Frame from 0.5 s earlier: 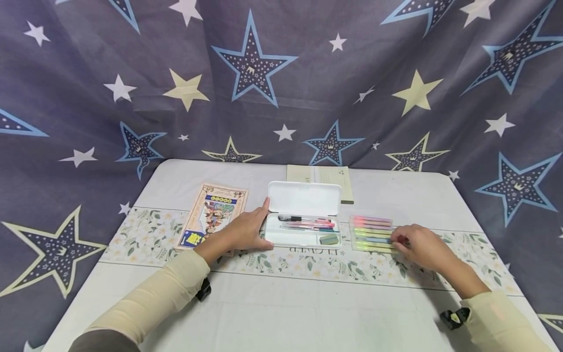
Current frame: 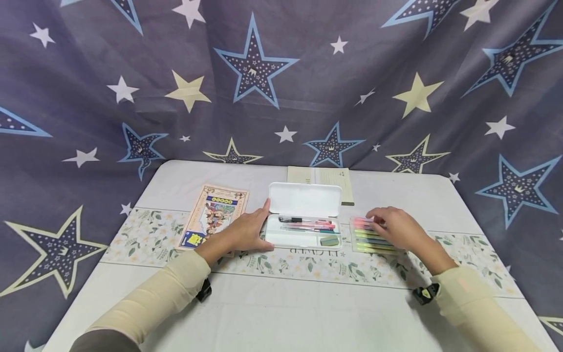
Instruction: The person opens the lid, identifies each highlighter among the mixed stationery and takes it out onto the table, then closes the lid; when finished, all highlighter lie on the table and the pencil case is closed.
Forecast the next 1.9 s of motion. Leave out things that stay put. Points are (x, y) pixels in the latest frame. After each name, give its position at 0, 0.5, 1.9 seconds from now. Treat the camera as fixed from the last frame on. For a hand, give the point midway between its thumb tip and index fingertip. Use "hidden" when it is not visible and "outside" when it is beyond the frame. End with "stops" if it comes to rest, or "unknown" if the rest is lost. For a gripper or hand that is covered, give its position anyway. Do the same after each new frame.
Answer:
right hand: (362, 220) (341, 194) (335, 204)

